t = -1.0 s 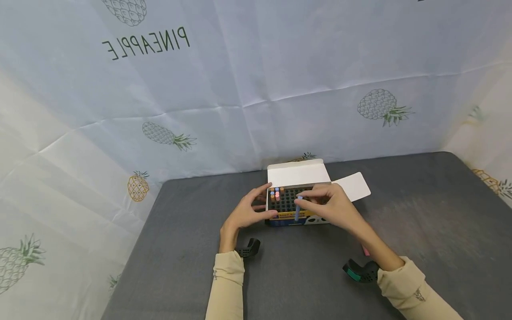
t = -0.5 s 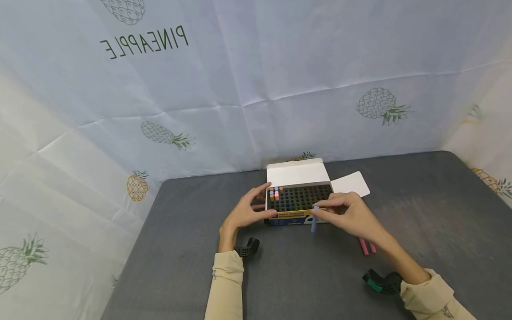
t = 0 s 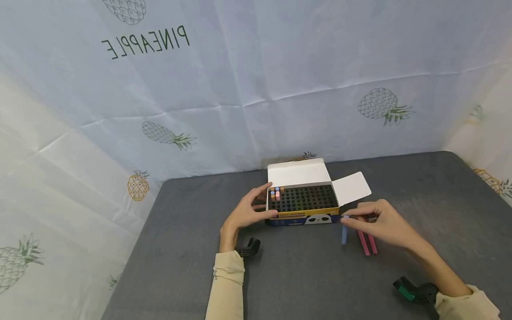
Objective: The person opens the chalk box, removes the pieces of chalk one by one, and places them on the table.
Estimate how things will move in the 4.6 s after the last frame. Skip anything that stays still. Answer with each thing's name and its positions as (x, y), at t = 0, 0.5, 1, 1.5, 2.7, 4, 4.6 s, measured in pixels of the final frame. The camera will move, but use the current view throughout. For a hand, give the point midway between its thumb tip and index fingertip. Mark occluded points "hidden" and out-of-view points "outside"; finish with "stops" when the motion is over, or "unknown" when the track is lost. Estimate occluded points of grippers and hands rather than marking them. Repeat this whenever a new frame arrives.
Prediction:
blue chalk stick: (345, 231) (380, 239) stops
right hand: (347, 223) (379, 227) (380, 226) (379, 227) (387, 216) (351, 185) (318, 185)

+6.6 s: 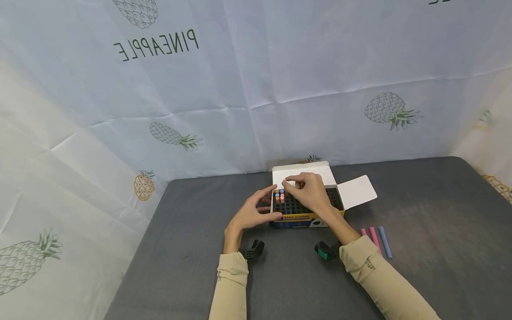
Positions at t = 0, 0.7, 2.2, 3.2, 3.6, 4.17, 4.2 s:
orange-brown chalk stick: (286, 188) (286, 187) (297, 207) (333, 226) (362, 228) (398, 243) (398, 243)
right hand: (284, 183) (282, 184) (296, 202) (332, 218) (365, 219) (397, 230) (397, 230)

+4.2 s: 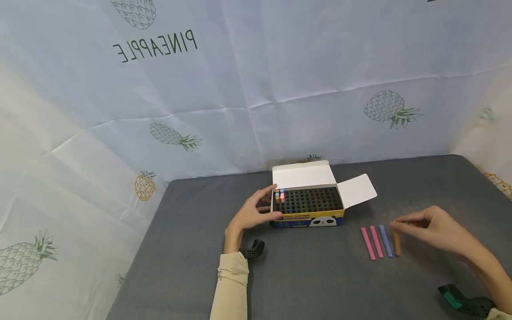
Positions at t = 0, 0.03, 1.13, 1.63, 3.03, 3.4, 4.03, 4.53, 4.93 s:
right hand: (397, 229) (398, 229) (394, 230) (394, 229) (374, 182) (353, 182) (323, 186) (298, 194) (283, 200)

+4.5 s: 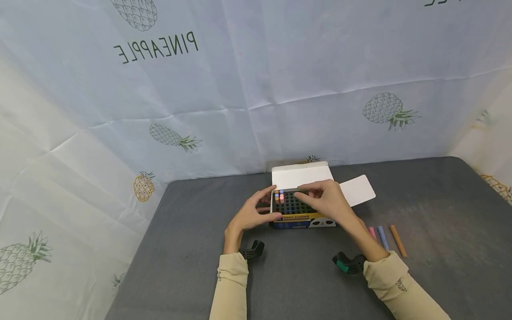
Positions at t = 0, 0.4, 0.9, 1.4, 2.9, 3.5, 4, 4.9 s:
light pink chalk stick: (282, 200) (282, 200) (282, 198) (281, 198) (283, 196) (291, 203) (298, 215) (311, 228)
right hand: (297, 195) (283, 201) (281, 201) (282, 201) (282, 189) (289, 199) (295, 210) (309, 222)

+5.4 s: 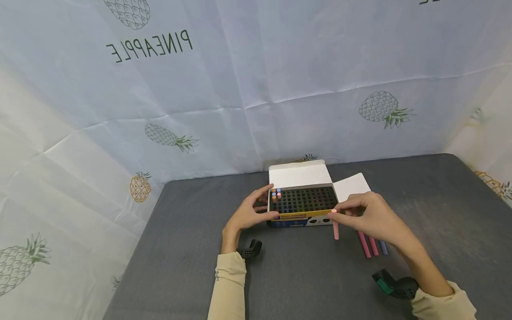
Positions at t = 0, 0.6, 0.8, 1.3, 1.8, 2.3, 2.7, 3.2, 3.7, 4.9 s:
light pink chalk stick: (336, 226) (385, 225) (399, 229) (404, 234) stops
right hand: (333, 220) (382, 214) (398, 217) (402, 225) (398, 226) (399, 227) (399, 225) (403, 204) (388, 181) (303, 183)

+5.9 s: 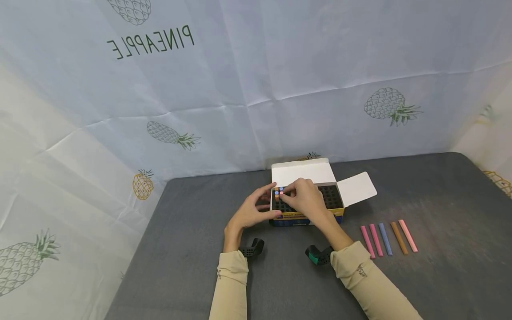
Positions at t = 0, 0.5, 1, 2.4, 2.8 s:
light pink chalk stick: (282, 194) (279, 188) (279, 188) (304, 214) (313, 226)
right hand: (281, 196) (278, 187) (277, 186) (301, 213) (311, 227)

